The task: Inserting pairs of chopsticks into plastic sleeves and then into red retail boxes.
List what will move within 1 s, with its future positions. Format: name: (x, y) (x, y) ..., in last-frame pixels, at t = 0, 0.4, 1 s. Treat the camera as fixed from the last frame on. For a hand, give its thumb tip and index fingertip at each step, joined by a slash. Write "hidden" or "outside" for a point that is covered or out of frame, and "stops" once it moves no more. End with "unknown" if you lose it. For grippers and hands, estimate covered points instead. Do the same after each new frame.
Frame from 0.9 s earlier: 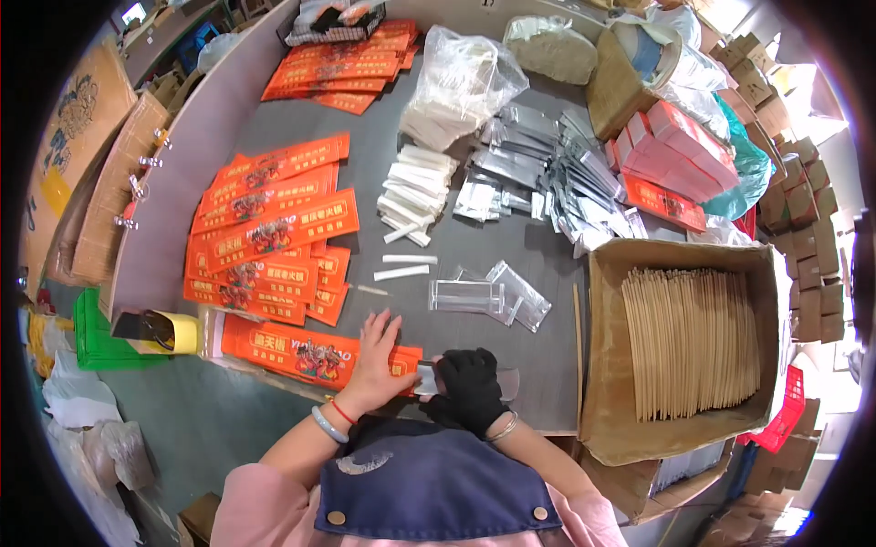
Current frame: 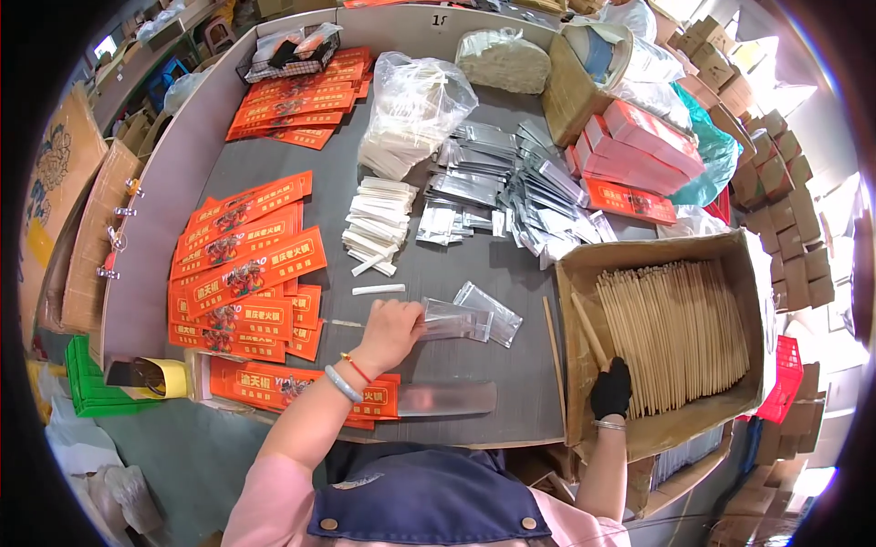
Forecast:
red printed chopstick sleeve: (304, 390) (305, 389) (330, 391)
pair of wooden chopsticks: (593, 338) (496, 403) hidden
clear plastic packet: (442, 323) (449, 400) hidden
small white paper packet: (423, 367) (443, 394) hidden
left hand: (422, 336)/(420, 319) (407, 418)/(406, 380) (418, 412)/(433, 376)
right hand: (605, 369)/(609, 366) (511, 404)/(505, 392) (440, 407)/(454, 372)

